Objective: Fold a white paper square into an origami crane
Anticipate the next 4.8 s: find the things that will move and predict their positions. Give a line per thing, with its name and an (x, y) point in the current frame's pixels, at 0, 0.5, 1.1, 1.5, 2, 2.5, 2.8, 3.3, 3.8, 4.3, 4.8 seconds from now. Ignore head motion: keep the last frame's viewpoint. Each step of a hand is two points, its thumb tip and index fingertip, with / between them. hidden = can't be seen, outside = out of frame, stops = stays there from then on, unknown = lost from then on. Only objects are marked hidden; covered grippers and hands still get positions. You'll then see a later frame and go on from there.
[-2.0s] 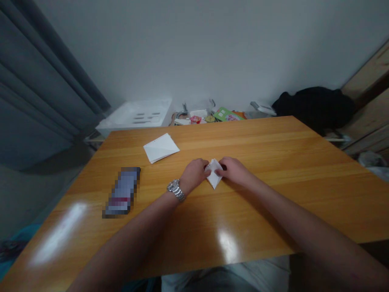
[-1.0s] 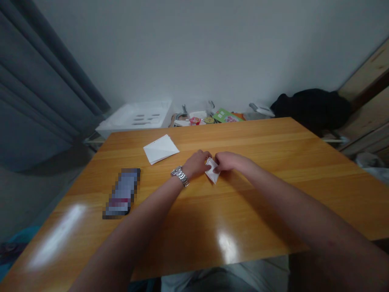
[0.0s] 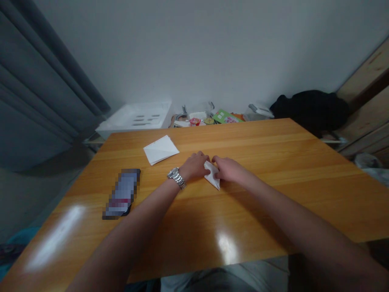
partly folded white origami paper: (212, 174) (211, 173) (212, 175) (212, 177) (212, 179) (212, 179) (212, 181) (212, 182) (211, 182) (210, 182) (214, 180)
left hand: (207, 171)/(209, 164) (209, 169)/(209, 167) (210, 172)/(210, 171) (212, 173)/(212, 173) (212, 177)/(211, 173) (213, 184)/(211, 172) (212, 178)/(211, 177) (211, 176)/(210, 178) (210, 175)/(209, 178) (209, 175)/(209, 177) (213, 180)/(211, 173)
right hand: (216, 176)/(213, 165) (214, 169)/(213, 166) (215, 171)/(213, 170) (216, 173)/(213, 172) (215, 178)/(214, 175) (215, 177)/(215, 178) (215, 180)/(214, 178) (216, 178)/(214, 182) (218, 178)/(215, 181) (218, 179)/(216, 183) (218, 175)/(219, 180)

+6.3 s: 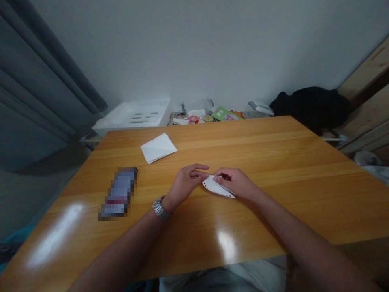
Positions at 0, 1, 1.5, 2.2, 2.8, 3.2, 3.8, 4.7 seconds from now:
partly folded white origami paper: (216, 186) (216, 185) (213, 185) (212, 187) (210, 184) (209, 181) (207, 172) (213, 182)
left hand: (209, 176)/(208, 169) (210, 178)/(210, 180) (211, 178)/(210, 180) (211, 179)/(210, 181) (207, 177)/(207, 177) (207, 175)/(205, 178) (205, 173)/(198, 174) (212, 177)/(211, 177)
right hand: (215, 178)/(213, 181) (214, 178)/(213, 182) (214, 178)/(215, 184) (215, 182)/(216, 188) (219, 180)/(218, 185) (219, 174)/(217, 176) (214, 175)/(213, 172) (216, 174)/(214, 176)

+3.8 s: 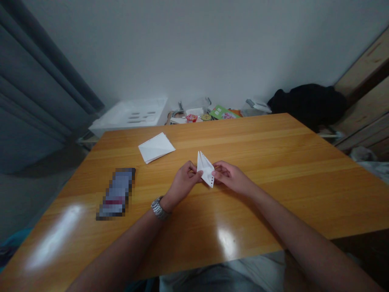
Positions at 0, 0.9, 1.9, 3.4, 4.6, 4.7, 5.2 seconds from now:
partly folded white origami paper: (205, 170) (211, 180) (210, 180) (208, 174) stops
left hand: (203, 172)/(196, 173) (210, 176)/(209, 175) (206, 174)/(207, 174) (204, 169)/(205, 167) stops

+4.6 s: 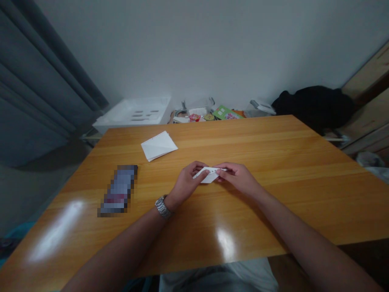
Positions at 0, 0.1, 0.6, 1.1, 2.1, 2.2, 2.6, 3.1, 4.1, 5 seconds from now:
left hand: (208, 171)/(207, 169) (209, 171)/(207, 169) (208, 171)/(206, 169) (206, 169)/(205, 169) (211, 173)/(209, 175) (209, 170)/(209, 173) (210, 174)/(210, 176) (208, 169)/(207, 172) (206, 169)/(205, 172) (213, 185)/(214, 174)
right hand: (217, 172)/(212, 171) (216, 172)/(212, 170) (218, 170)/(213, 172) (219, 168)/(214, 170) (216, 174)/(214, 178) (217, 173)/(215, 177) (217, 173)/(215, 177) (219, 169)/(217, 172) (219, 171)/(221, 181) (213, 173)/(210, 161)

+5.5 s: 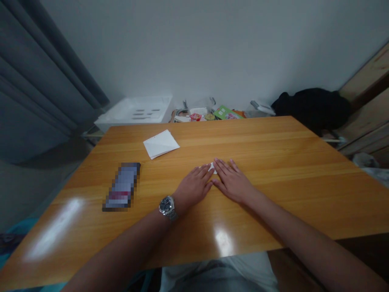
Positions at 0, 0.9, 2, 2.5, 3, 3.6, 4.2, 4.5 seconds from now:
left hand: (212, 183)/(215, 170) (212, 184)/(216, 172) (208, 182)/(211, 170) (210, 178)/(210, 171) (210, 179)/(209, 174) (209, 176)/(208, 176) (208, 174)/(208, 174) (208, 174)/(208, 171)
right hand: (213, 181)/(213, 164) (216, 178)/(214, 160) (222, 175)/(223, 162) (213, 173)/(209, 171) (213, 177)/(207, 174) (212, 176)/(212, 177) stops

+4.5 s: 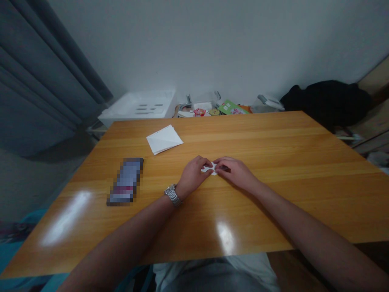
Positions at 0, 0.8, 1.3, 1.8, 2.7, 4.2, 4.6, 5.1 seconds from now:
right hand: (217, 170)/(216, 173) (218, 168)/(217, 172) (217, 169)/(215, 171) (220, 174)/(214, 166) (225, 174)/(216, 168) (221, 172)/(213, 168) stops

